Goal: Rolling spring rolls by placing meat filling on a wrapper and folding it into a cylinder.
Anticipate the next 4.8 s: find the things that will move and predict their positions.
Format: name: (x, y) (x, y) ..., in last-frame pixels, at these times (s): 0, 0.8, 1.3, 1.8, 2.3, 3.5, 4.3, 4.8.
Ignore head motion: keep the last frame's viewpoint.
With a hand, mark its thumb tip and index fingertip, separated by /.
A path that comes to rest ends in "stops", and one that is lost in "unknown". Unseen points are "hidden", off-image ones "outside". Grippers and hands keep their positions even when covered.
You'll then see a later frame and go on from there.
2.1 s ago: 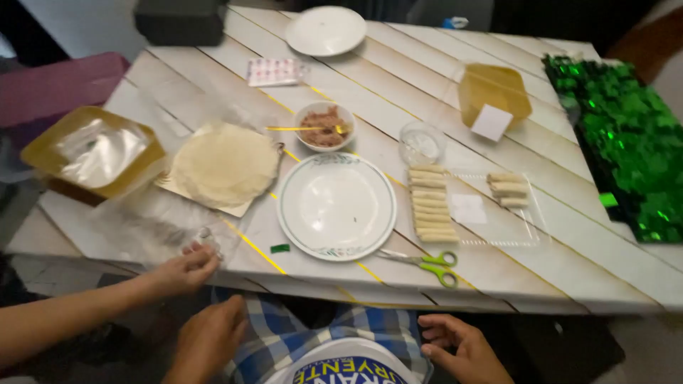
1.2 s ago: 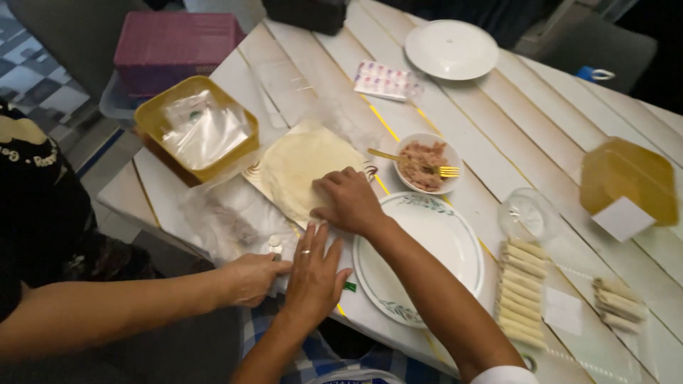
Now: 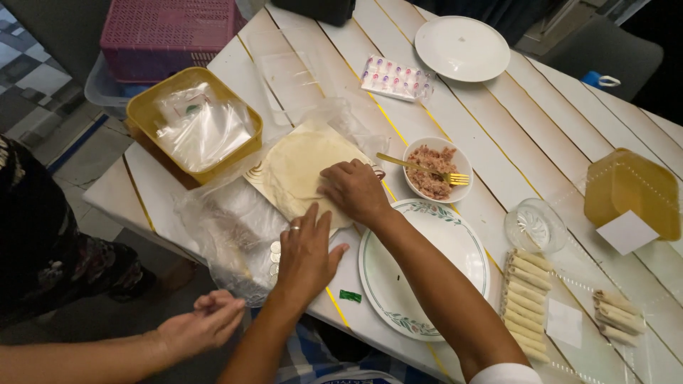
thin round spring roll wrapper: (306, 171) (310, 169) (321, 160) (343, 128) (393, 119) (413, 284) (442, 281) (476, 294)
left hand: (345, 249)/(329, 214) (333, 236)/(318, 204) (334, 239)/(317, 207) (336, 235)/(319, 206) (357, 222)/(334, 190) (385, 251)/(419, 249) (468, 349)/(489, 321) (417, 328)/(409, 293)
right hand: (322, 187)/(322, 174) (329, 192)/(327, 188) (343, 129)/(347, 127) (369, 106)/(370, 107) (404, 89)/(406, 93) (456, 291)/(461, 279) (510, 292)/(462, 272) (563, 301)/(508, 268)

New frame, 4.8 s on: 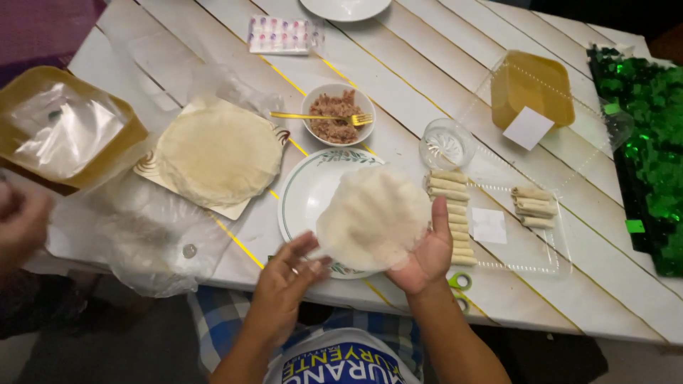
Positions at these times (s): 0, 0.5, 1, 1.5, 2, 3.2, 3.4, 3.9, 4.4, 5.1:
thin round spring roll wrapper: (374, 218) (371, 221) (370, 221) (368, 224) (369, 226) (347, 223) (315, 219) (276, 227) (256, 241) (216, 255)
thin round spring roll wrapper: hidden hidden hidden hidden hidden hidden (336, 245) (330, 238) (327, 244) (313, 244)
left hand: (318, 264)/(313, 236) (328, 269)/(294, 237) (375, 276)/(370, 263) (369, 265)/(367, 275) (356, 253)/(360, 255) (337, 229)/(333, 228) (292, 213)/(291, 215) (241, 220)/(243, 224) (222, 224)/(225, 229) (166, 240)/(172, 244)
right hand: (441, 198)/(387, 182) (440, 203)/(384, 182) (434, 208)/(374, 190) (427, 211)/(367, 194) (399, 220)/(361, 204) (333, 252)/(335, 240) (334, 243)/(332, 233) (330, 246)/(328, 228) (328, 249)/(328, 227) (320, 232)/(318, 234)

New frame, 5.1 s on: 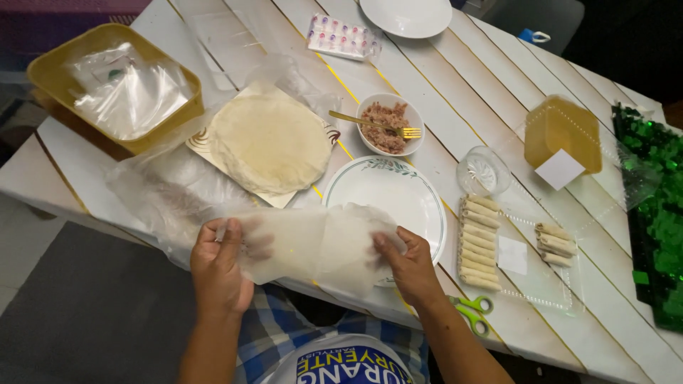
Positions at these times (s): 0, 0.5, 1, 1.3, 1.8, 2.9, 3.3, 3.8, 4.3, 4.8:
thin round spring roll wrapper: (275, 243) (215, 248) (179, 288) (191, 319) (222, 298) (447, 228) (423, 214) (427, 218) (410, 214) (412, 212)
thin round spring roll wrapper: (357, 247) (347, 238) (311, 224) (265, 141) (271, 139) stops
left hand: (232, 220)/(233, 225) (173, 234)/(175, 235) (179, 290)/(181, 290) (199, 308)/(200, 310) (253, 288)/(246, 296) (409, 203)/(413, 200) (367, 181)/(368, 177) (381, 210)/(376, 200) (365, 197)/(363, 190) (362, 194)/(361, 191)
right hand: (376, 237)/(372, 238) (370, 229)/(367, 227) (315, 205)/(307, 201) (280, 119)/(281, 115) (307, 184)/(298, 173) (398, 250)/(391, 223) (399, 230)/(398, 219) (416, 234)/(416, 224) (419, 216)/(415, 211) (424, 217)/(422, 212)

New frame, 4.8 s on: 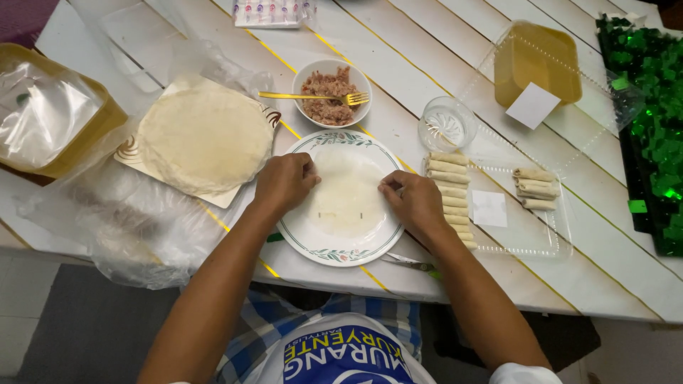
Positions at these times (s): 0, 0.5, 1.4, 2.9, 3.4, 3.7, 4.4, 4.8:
gold fork: (314, 97) (314, 97) (314, 97) (327, 110) (345, 128) (408, 88) (360, 94) (342, 92)
left hand: (311, 178)/(311, 175) (303, 181)/(303, 179) (307, 177)/(308, 168) (305, 129)/(300, 116) (329, 175)/(332, 168) (285, 207)/(275, 187) (269, 222)/(265, 206) (267, 228)/(263, 213)
right hand: (385, 190)/(383, 185) (381, 189)/(380, 183) (367, 217)/(364, 213) (331, 137)/(327, 135) (342, 124)/(331, 128) (408, 96)/(400, 85) (387, 99)/(377, 106) (367, 102)/(351, 110)

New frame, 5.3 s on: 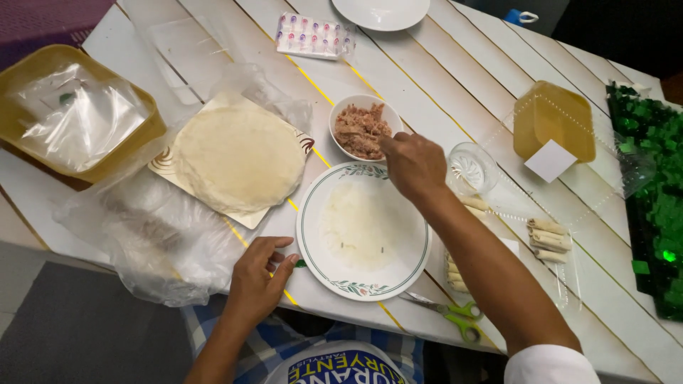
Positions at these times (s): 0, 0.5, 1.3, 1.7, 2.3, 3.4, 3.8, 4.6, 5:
gold fork: (379, 141) (394, 150) (404, 238) (409, 242) (413, 247) (427, 245) (427, 228) (385, 137) (379, 148)
left hand: (295, 258)/(291, 242) (292, 260)/(290, 244) (360, 248)/(363, 231) (362, 249)/(358, 242) (363, 251)/(362, 242) (353, 252)/(357, 241) (338, 250)/(342, 237) (333, 245)/(335, 232) (335, 242)/(335, 231)
right hand: (392, 151)/(387, 152) (396, 154)/(392, 157) (413, 239)/(414, 244) (423, 244)/(421, 247) (428, 249)/(424, 252) (436, 250)/(429, 246) (437, 234)/(431, 230) (396, 146)/(387, 142) (390, 153)/(381, 152)

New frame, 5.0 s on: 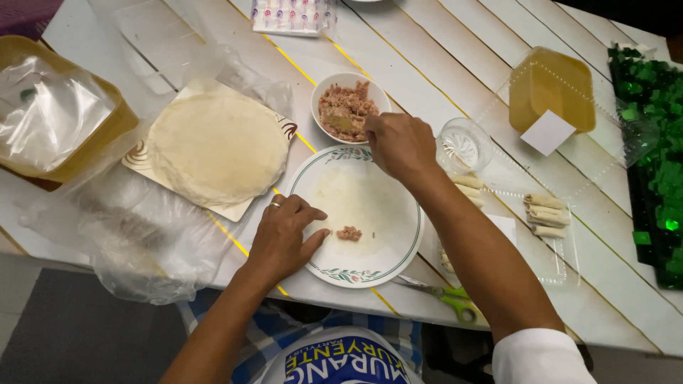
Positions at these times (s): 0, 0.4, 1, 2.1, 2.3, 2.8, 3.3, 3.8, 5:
gold fork: (364, 128) (367, 135) (381, 136) (392, 130) (397, 127) (389, 125) (371, 124) (375, 117) (380, 123)
left hand: (322, 230)/(322, 219) (321, 224)/(322, 211) (310, 190)/(310, 173) (306, 195)/(305, 179) (302, 195)/(301, 179) (303, 200)/(302, 184) (302, 201)/(301, 185) (302, 202)/(301, 186) (302, 206)/(301, 191)
right hand: (376, 133)/(366, 133) (374, 141)/(368, 140) (392, 140)/(384, 136) (400, 137)/(394, 133) (407, 133)/(402, 129) (402, 126)/(393, 125) (382, 132)/(371, 131) (389, 125)/(381, 129) (399, 129)/(391, 134)

